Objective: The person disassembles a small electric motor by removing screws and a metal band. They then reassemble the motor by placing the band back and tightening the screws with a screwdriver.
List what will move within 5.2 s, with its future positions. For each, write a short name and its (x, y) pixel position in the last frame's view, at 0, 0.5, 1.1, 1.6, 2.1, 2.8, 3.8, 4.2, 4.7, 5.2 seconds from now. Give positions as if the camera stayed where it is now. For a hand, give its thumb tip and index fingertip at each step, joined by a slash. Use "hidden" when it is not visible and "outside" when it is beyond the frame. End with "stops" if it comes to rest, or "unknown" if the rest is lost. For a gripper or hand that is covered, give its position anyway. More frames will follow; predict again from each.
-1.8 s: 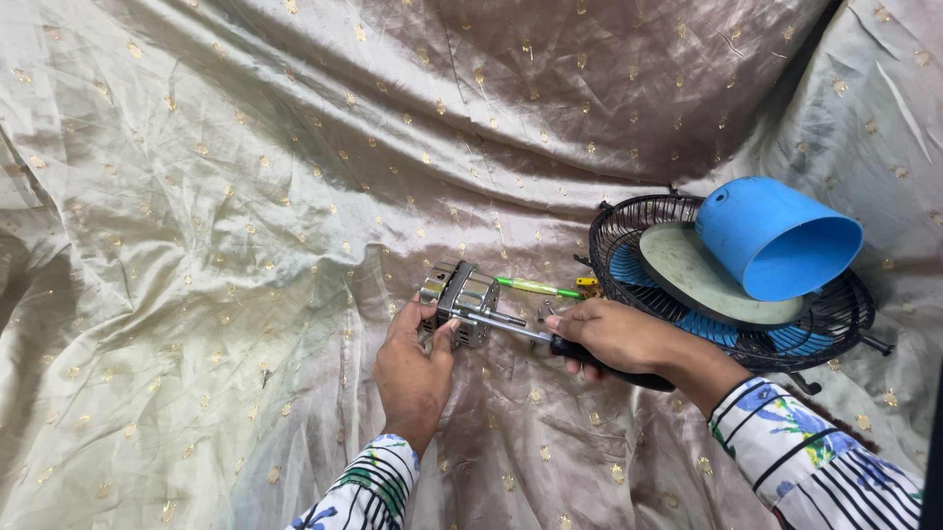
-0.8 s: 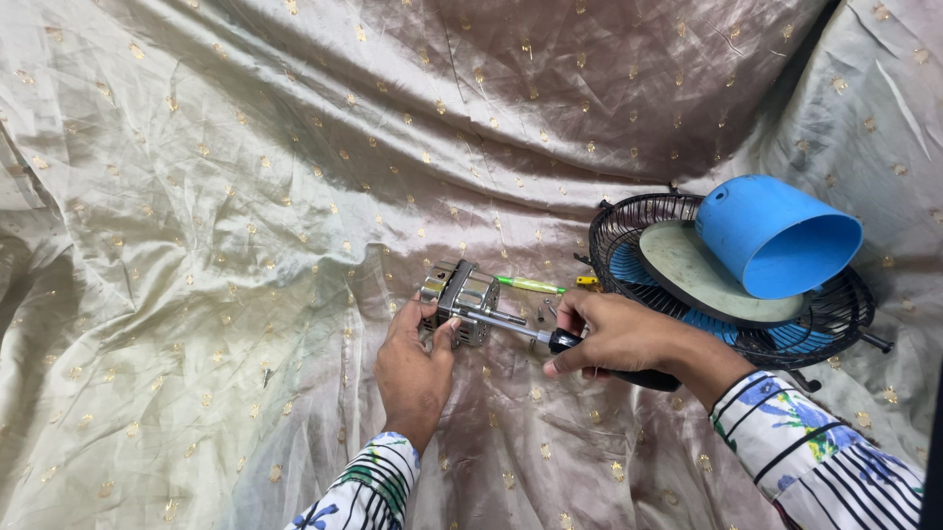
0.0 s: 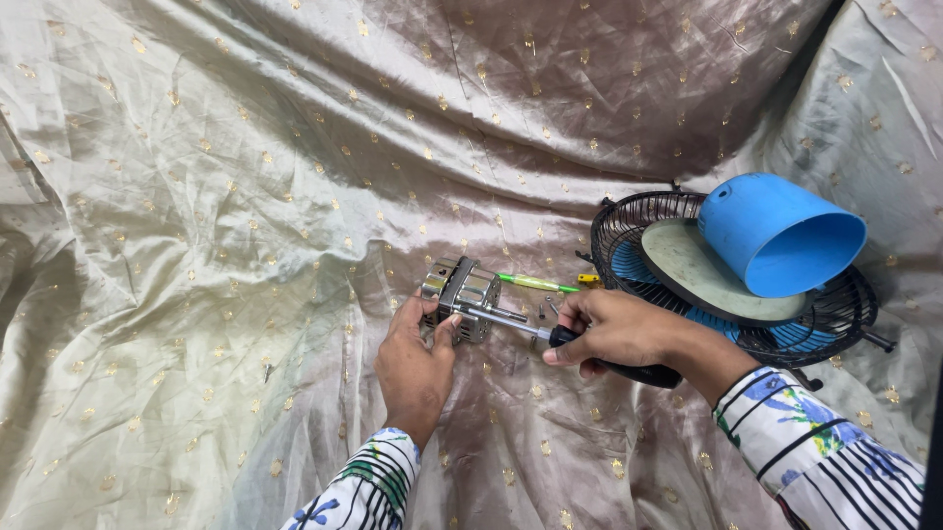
right hand: (548, 358)/(572, 347) (554, 373)/(571, 339) (546, 366)/(561, 330) (538, 341)/(556, 346) (543, 336)/(566, 351) (543, 353)/(569, 343) (543, 328)/(565, 354) (551, 361)/(573, 335) (546, 326)/(550, 330) (548, 357)/(566, 349)

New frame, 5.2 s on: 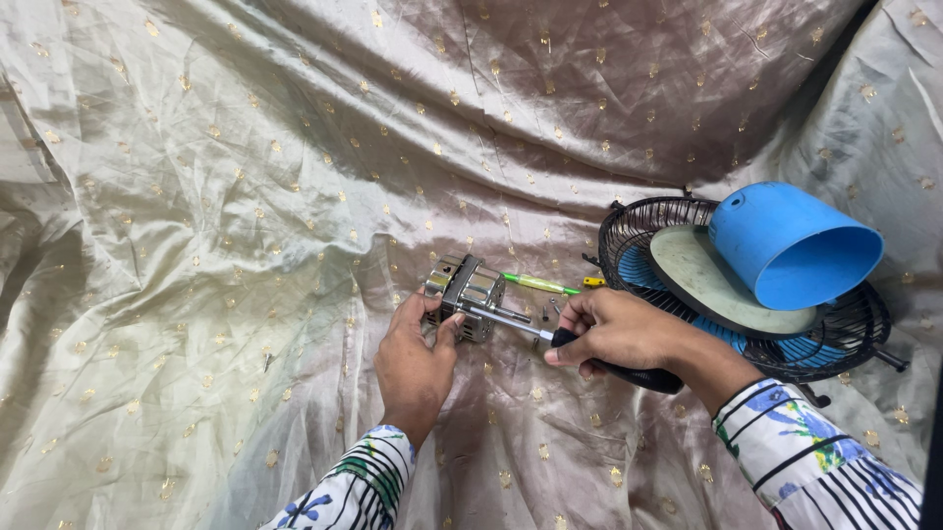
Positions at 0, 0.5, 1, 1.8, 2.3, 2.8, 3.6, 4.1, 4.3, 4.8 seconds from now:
right hand: (549, 360)/(568, 353) (544, 371)/(556, 331) (547, 335)/(566, 357) (547, 321)/(563, 352) (548, 346)/(573, 346) (549, 363)/(571, 346) (544, 341)/(561, 346) (548, 366)/(574, 345) (543, 337)/(568, 351) (546, 366)/(572, 344)

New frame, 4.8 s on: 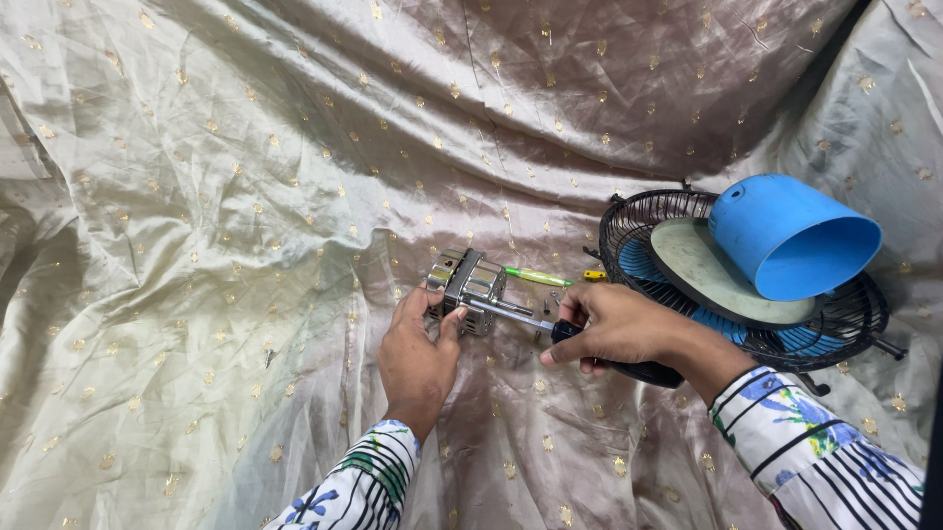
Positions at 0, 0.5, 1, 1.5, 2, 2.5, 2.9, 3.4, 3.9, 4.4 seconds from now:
right hand: (546, 359)/(572, 338) (546, 358)/(560, 330) (547, 312)/(550, 341) (539, 324)/(550, 349) (541, 341)/(559, 345) (547, 367)/(569, 334) (543, 318)/(558, 350) (542, 347)/(572, 340) (544, 363)/(575, 341) (541, 330)/(562, 347)

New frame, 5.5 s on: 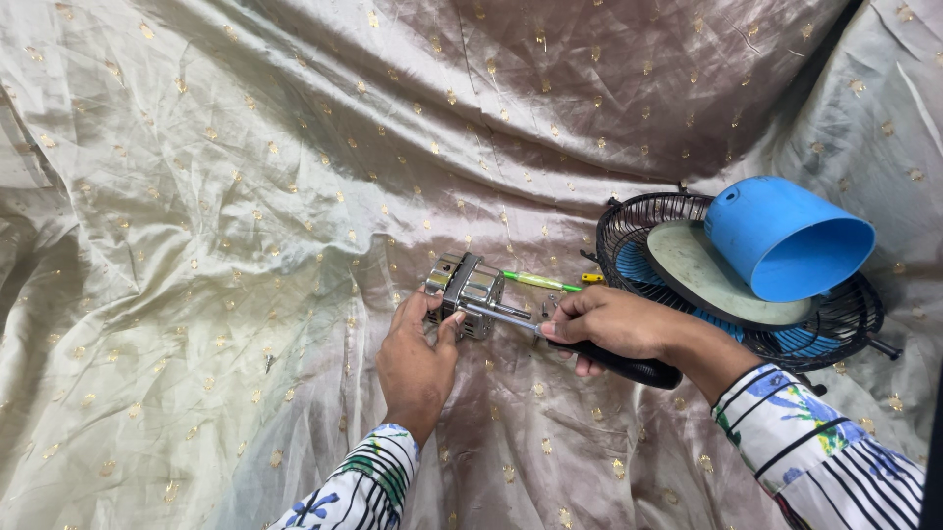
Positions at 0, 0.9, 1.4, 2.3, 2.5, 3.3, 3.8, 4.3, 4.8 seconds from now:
right hand: (543, 325)/(562, 350) (537, 356)/(560, 334) (541, 358)/(560, 336) (540, 340)/(553, 342) (539, 340)/(551, 340) (543, 336)/(532, 335) (538, 356)/(568, 330) (535, 331)/(561, 357) (543, 366)/(580, 335)

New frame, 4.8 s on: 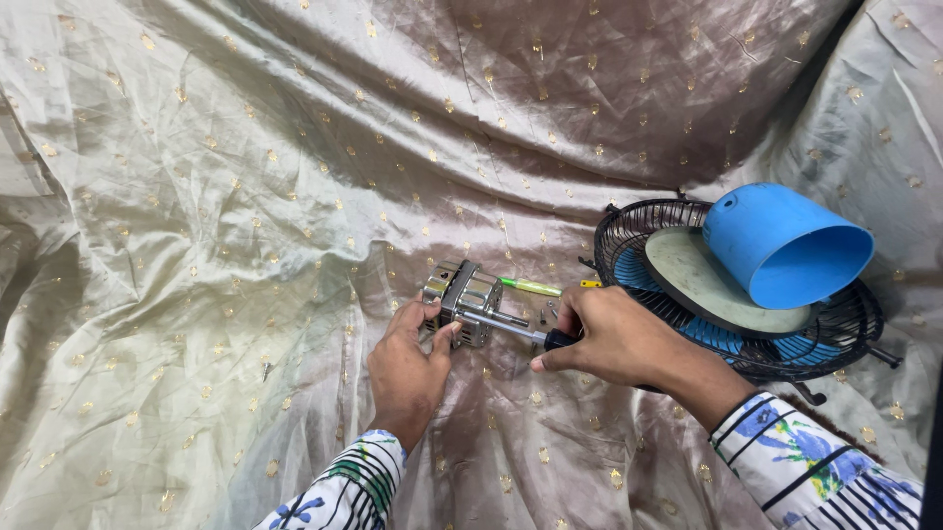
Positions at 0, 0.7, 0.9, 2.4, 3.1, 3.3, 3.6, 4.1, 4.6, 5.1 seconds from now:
black-handled screwdriver: (563, 344) (563, 336) (563, 337) (562, 347) (591, 357) (595, 368) (586, 390) (584, 400) stops
long silver screw: hidden hidden hidden hidden hidden hidden (565, 314) (565, 314) (554, 330) (521, 324)
left hand: (453, 326)/(434, 312) (452, 323)/(432, 309) (451, 324)/(433, 310) (454, 327)/(434, 315) (503, 312)/(418, 274) (507, 303)/(426, 266) (494, 306)/(429, 274) (495, 315)/(425, 268) (533, 362)/(519, 324) (521, 329)/(521, 316)
right hand: (540, 372)/(577, 341) (534, 353)/(571, 342) (529, 350)/(571, 341) (534, 364)/(570, 354) (563, 360)/(592, 353) (565, 376)/(597, 354) (553, 386)/(591, 373) (595, 345)/(584, 315) (564, 318)/(559, 307) (552, 318)/(541, 315)

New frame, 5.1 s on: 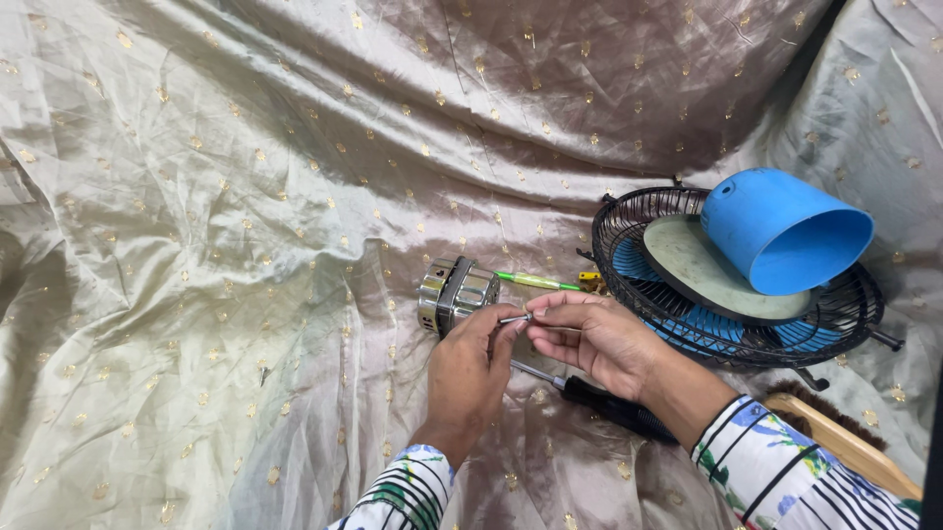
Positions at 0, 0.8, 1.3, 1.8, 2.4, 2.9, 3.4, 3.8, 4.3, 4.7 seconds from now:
long silver screw: (516, 319) (524, 323) (528, 316) (524, 322) (525, 336) (522, 338) (522, 337) stops
left hand: (516, 324)/(516, 310) (520, 327)/(520, 329) (509, 326)/(512, 319) (518, 323)/(513, 351) (517, 332)/(512, 347) (515, 341)/(509, 359) (513, 337)/(509, 356) (518, 340)/(513, 356) (514, 339)/(508, 359) (508, 330)/(505, 355)
right hand: (547, 311)/(535, 309) (534, 319)/(529, 325) (547, 311)/(534, 324) (539, 335)/(531, 321) (531, 328)/(531, 350) (530, 341)/(528, 352) (526, 346)/(524, 338) (528, 333)/(532, 357) (531, 343)/(530, 348) (526, 341)/(521, 327)

